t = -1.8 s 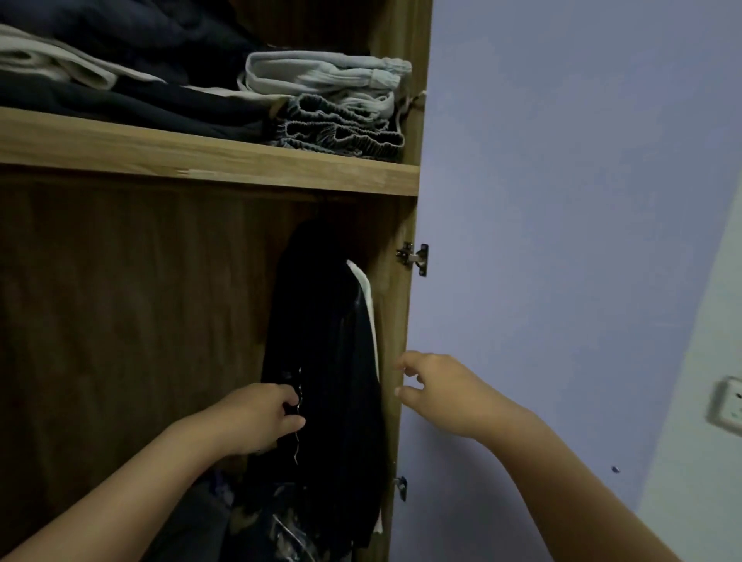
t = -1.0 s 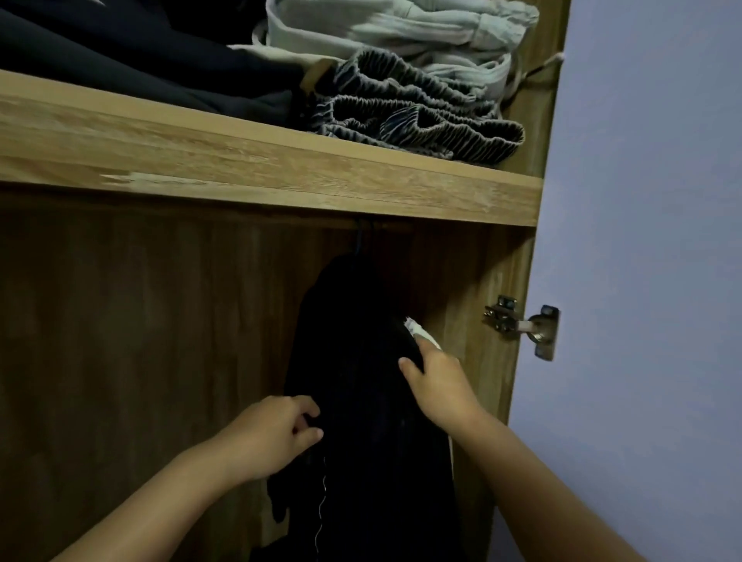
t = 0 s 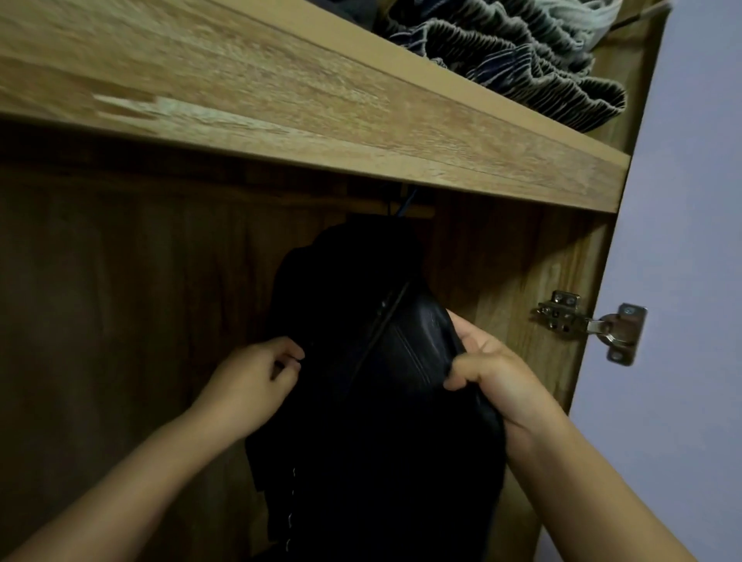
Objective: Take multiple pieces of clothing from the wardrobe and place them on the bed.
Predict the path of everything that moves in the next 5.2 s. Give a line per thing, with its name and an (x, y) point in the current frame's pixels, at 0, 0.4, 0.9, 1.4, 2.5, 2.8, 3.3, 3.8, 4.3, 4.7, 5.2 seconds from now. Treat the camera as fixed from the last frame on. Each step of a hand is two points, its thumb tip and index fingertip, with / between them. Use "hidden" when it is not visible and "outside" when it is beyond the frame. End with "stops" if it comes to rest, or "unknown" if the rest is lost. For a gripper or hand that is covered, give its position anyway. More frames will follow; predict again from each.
black leather jacket on blue hanger: (377, 429) (406, 506) outside outside hidden hidden hidden hidden hidden hidden hidden
left hand: (298, 362)/(311, 357) (341, 345)/(320, 299) outside unknown
right hand: (445, 397)/(395, 317) outside/(501, 464) unknown

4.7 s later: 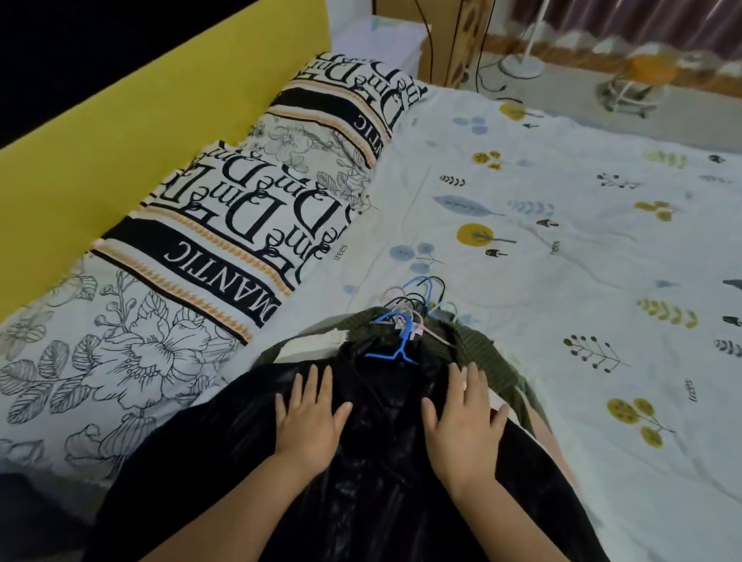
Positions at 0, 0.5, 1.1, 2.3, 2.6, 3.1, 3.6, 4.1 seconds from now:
left hand: (347, 395)/(325, 360) (333, 399)/(318, 382) outside/(202, 558) unknown
right hand: (426, 395)/(456, 362) (418, 415)/(440, 382) outside unknown

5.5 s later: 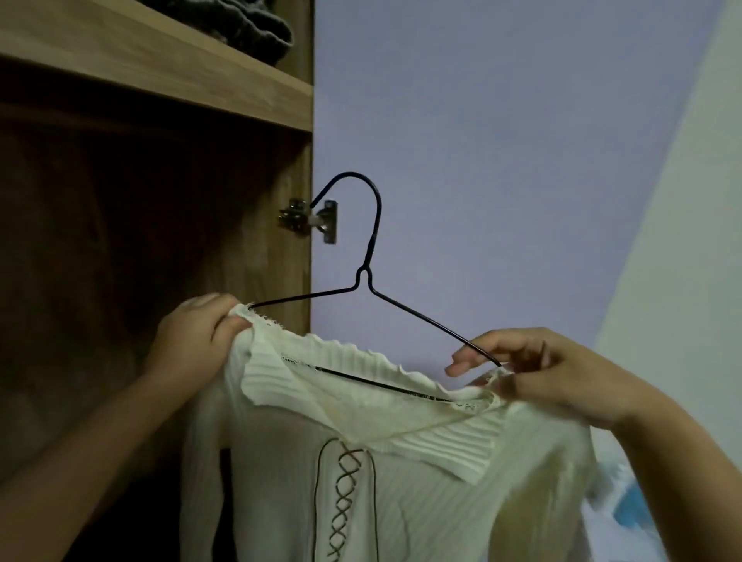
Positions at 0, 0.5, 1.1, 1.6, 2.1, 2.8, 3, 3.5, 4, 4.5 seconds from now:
cream lace-up top on black hanger: (371, 487) outside outside hidden hidden hidden hidden hidden hidden hidden
left hand: (246, 309)/(238, 325) (524, 406)/(503, 415) outside unknown
right hand: (490, 389)/(449, 364) outside unknown

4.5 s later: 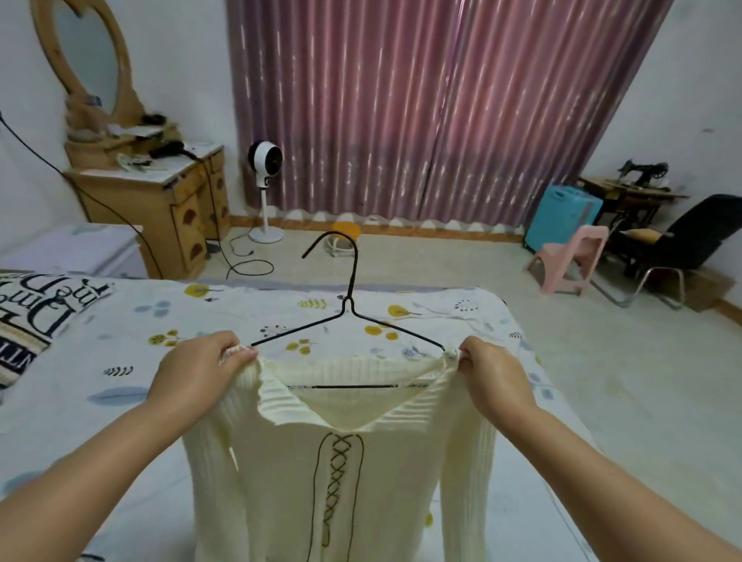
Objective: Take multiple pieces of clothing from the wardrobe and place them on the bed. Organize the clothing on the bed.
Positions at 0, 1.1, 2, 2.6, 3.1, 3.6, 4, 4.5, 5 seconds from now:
cream lace-up top on black hanger: (339, 475) (326, 455) stops
left hand: (248, 341)/(232, 358) (301, 405)/(294, 390) (237, 485)/(224, 474) outside outside outside outside outside unknown
right hand: (471, 353)/(465, 355) (360, 396)/(359, 379) (320, 456)/(316, 448) outside outside outside outside outside unknown

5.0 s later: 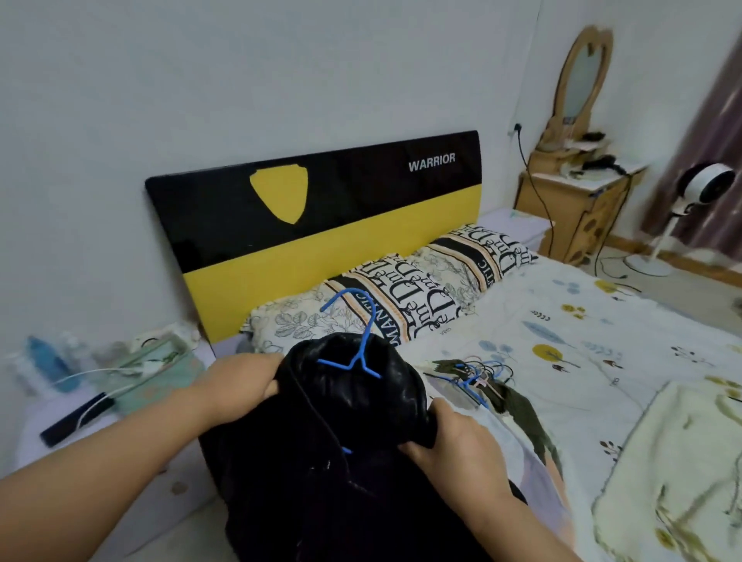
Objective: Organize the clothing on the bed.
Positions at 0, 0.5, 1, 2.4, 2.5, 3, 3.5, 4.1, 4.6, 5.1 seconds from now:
black leather jacket on blue hanger: (336, 492) (259, 437) (220, 312) (348, 222) (354, 230) (367, 276) (364, 302) (356, 313) stops
left hand: (278, 377)/(278, 375) (163, 298)/(162, 291) (161, 175)/(142, 174) (340, 165)/(338, 164) (348, 177)/(347, 175) (369, 241)/(366, 234) (370, 279)/(374, 260) (372, 257)/(375, 255) (387, 264)/(389, 267) (420, 327)/(422, 331)
right hand: (397, 434)/(426, 421) (317, 346)/(355, 328) (282, 210)/(304, 202) (389, 186)/(398, 181) (394, 199)/(399, 196) (387, 262)/(410, 258) (384, 277)/(403, 272) (382, 271)/(389, 275) (398, 273)/(400, 279) (454, 350)/(455, 356)

